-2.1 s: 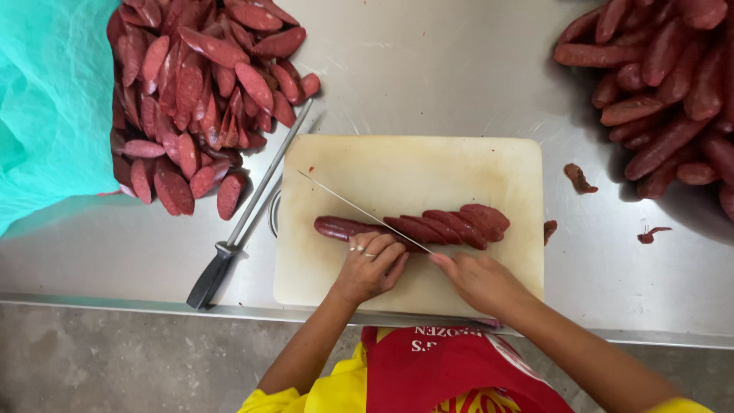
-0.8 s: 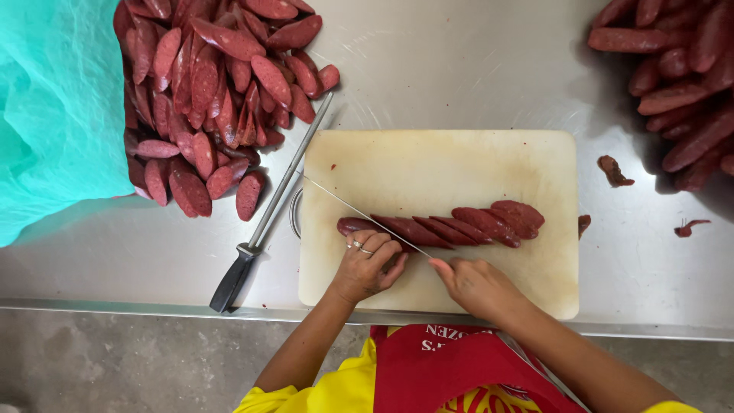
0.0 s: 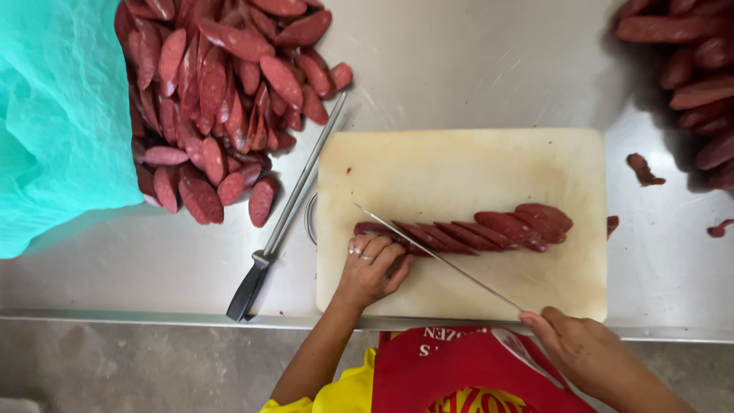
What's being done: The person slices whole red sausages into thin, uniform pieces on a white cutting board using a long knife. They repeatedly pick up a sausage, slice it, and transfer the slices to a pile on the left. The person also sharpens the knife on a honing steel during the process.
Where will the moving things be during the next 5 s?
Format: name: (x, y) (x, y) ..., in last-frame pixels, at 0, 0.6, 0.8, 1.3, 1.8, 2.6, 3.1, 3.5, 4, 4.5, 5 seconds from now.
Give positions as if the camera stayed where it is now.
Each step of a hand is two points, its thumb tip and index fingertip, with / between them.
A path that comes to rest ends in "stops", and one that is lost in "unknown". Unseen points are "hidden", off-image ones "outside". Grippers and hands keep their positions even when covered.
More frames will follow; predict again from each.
long kitchen knife: (476, 281) (398, 245) (420, 259) (523, 337) (501, 322) (424, 260) (621, 292) (543, 313) (402, 141) (577, 243) (594, 278)
red sausage: (453, 235) (453, 233) (452, 234) (462, 236) (460, 230) (464, 229) (503, 241) (464, 245) hidden hidden hidden
oval sausage slice: (545, 218) (545, 218) (545, 218) (545, 218) (545, 218) (545, 218) (545, 218) (545, 218) (545, 218) (545, 218) (514, 249)
left hand: (407, 256)/(402, 249) (400, 256)/(398, 249) (395, 254)/(394, 248) (393, 255)/(388, 243) (391, 252)/(387, 245) (385, 249)/(385, 244) (459, 230)/(443, 207) (508, 251)/(435, 227) (208, 46)/(92, 22) outside (515, 266)/(535, 251)
right hand: (532, 328)/(536, 322) (438, 273)/(457, 289) (458, 289)/(481, 305) (576, 377)/(592, 399) (554, 366)/(566, 375) (466, 290)/(491, 310) (654, 305)/(641, 355) (563, 301)/(572, 345) (438, 170)/(429, 211) (563, 298)/(567, 309) (584, 295)/(582, 310)

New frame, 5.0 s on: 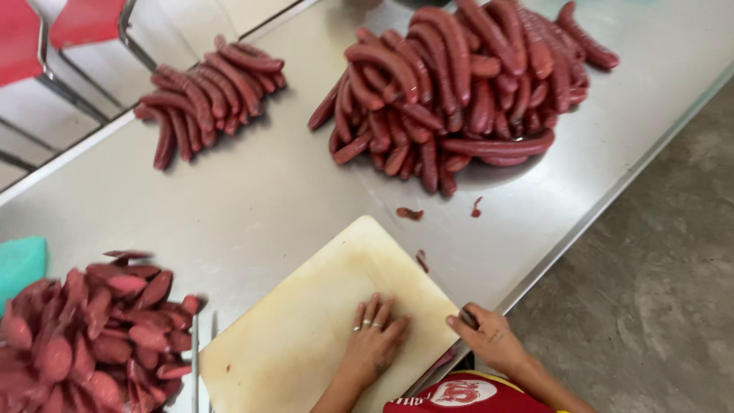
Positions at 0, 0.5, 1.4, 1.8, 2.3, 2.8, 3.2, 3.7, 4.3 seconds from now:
long kitchen knife: (450, 303) (435, 272) (587, 281) (462, 291) (446, 351) (379, 360) (476, 361) (381, 363) (358, 368)
red sausage: (499, 147) (499, 147) (474, 163) (390, 359) (335, 377) stops
left hand: (400, 338)/(403, 315) (127, 310)/(123, 312) (501, 177)/(474, 158) (400, 373)/(383, 339) (398, 367)/(389, 361) (393, 369)/(385, 367) (389, 374)/(381, 371) (383, 374)/(376, 369) (373, 380)/(366, 373)
right hand: (452, 321)/(468, 332) (460, 319)/(470, 319) (611, 329)/(574, 347) (518, 320)/(517, 349) (497, 351)/(520, 358) (415, 358)/(444, 360) (523, 359)/(556, 375) (420, 368)/(449, 369) (393, 373)/(419, 373)

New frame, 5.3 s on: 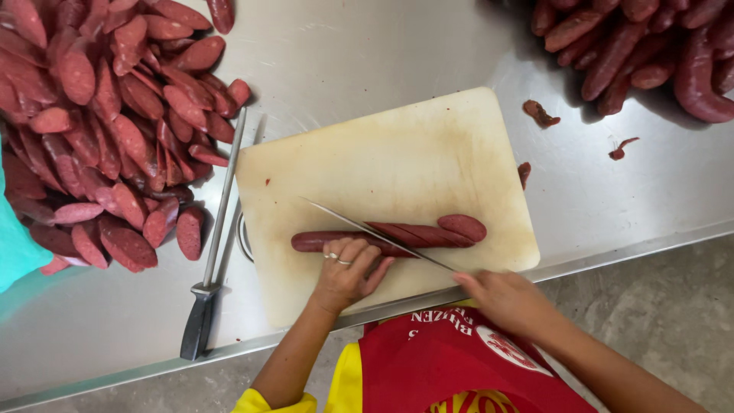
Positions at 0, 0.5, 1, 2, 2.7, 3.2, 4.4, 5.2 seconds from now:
long kitchen knife: (415, 252) (393, 242) (473, 300) (498, 302) (441, 270) (361, 242) (364, 225) (540, 190)
red sausage: (385, 237) (398, 235) (398, 235) (416, 226) (410, 226) (406, 224) (236, 173) hidden
left hand: (388, 259)/(380, 252) (393, 255)/(386, 249) (376, 256)/(366, 248) (395, 257)/(385, 247) (371, 253)/(364, 246) (368, 253)/(360, 242) (267, 181)/(184, 161) (166, 52)/(128, 54)
right hand: (466, 286)/(467, 275) (431, 264)/(455, 287) (530, 340)/(527, 324) (560, 342)/(568, 334) (489, 303)/(474, 282) (401, 259)/(433, 282) (381, 211)/(408, 259) (576, 246)/(547, 275)

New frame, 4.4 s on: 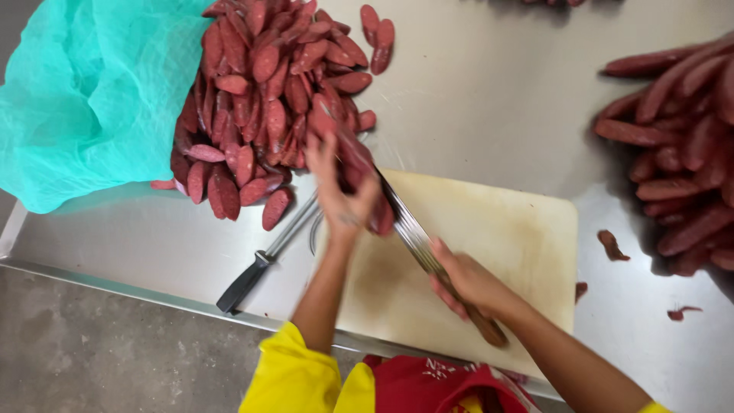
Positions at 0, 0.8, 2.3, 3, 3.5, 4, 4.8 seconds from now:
long kitchen knife: (419, 244) (573, 291) (567, 324) (507, 299) (592, 386) (485, 292) (459, 288)
red sausage: hidden hidden (495, 278) (472, 272) (470, 274) (457, 275) (446, 273)
left hand: (368, 179)/(330, 138) (335, 76)/(312, 68) (501, 300)/(512, 271) (527, 315)/(532, 309) (520, 318)/(523, 312) (505, 313)/(509, 308) (478, 306)/(480, 299)
right hand: (438, 239)/(441, 289) (592, 352)/(555, 371) (620, 379)/(595, 395) (553, 334)/(572, 360) outside (523, 323)/(537, 348) (496, 326)/(518, 351)

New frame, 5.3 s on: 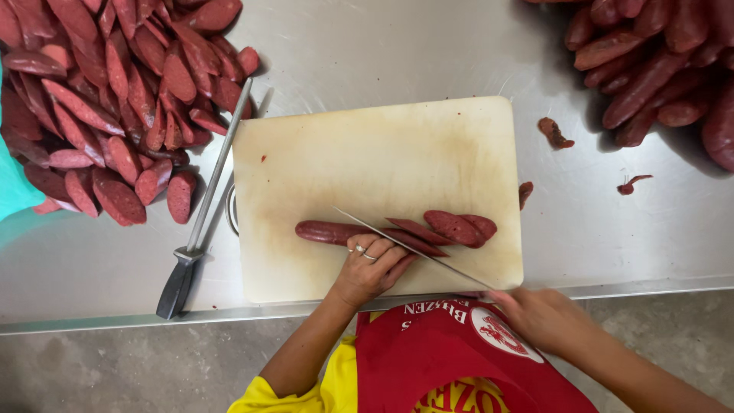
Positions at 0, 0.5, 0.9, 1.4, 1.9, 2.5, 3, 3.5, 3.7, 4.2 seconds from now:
long kitchen knife: (450, 268) (484, 283) (369, 234) (478, 301) (382, 246) (334, 234) (455, 304) (357, 245) (471, 300) (476, 285)
red sausage: (388, 235) (398, 236) (390, 232) (391, 229) (391, 227) (392, 224) (400, 221) (406, 227) (408, 228) (400, 219)
left hand: (411, 258)/(407, 252) (393, 260)/(387, 253) (386, 257)/(382, 252) (361, 254)/(352, 247) (350, 254)/(344, 247) (340, 251)/(337, 243) (333, 244)/(326, 232) (329, 250)/(320, 239) (321, 242)/(305, 230) (435, 244)/(363, 216)
right hand: (491, 290)/(506, 302) (535, 310)/(548, 322) (409, 259)/(436, 274) (538, 345)/(528, 320) (422, 273)/(443, 278) (369, 257)/(400, 275) (515, 351)/(516, 335) (397, 269)/(427, 291) (516, 310)/(542, 354) (501, 276)/(493, 309)

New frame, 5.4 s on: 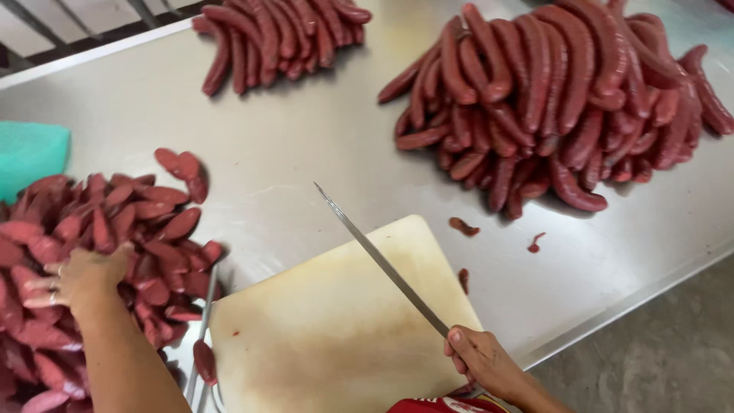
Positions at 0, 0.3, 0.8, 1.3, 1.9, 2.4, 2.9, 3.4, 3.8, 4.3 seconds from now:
long kitchen knife: (413, 298) (484, 272) (540, 269) (476, 290) (477, 331) (413, 322) (512, 355) (449, 329) (465, 351) (459, 345)
red sausage: (404, 80) (404, 80) (399, 44) (399, 325) (386, 333) (378, 335) (379, 334) (370, 331) (369, 333) (365, 336)
left hand: (137, 243)/(73, 241) (348, 102)/(341, 100) (406, 65)/(399, 60) (385, 343)/(374, 313) (443, 336)/(444, 333) (437, 332)/(435, 330) (429, 339)/(431, 334) (412, 336)/(408, 331) (408, 338)/(402, 332) (396, 343)/(388, 339)
right hand: (456, 327)/(453, 357) (515, 317)/(498, 342) (553, 322)/(533, 342) (524, 327)/(510, 353) (523, 339)/(546, 352) (457, 325)/(475, 331) (564, 358)/(591, 380) (482, 336)/(505, 344) (506, 358)/(532, 373) (506, 357)/(518, 363)

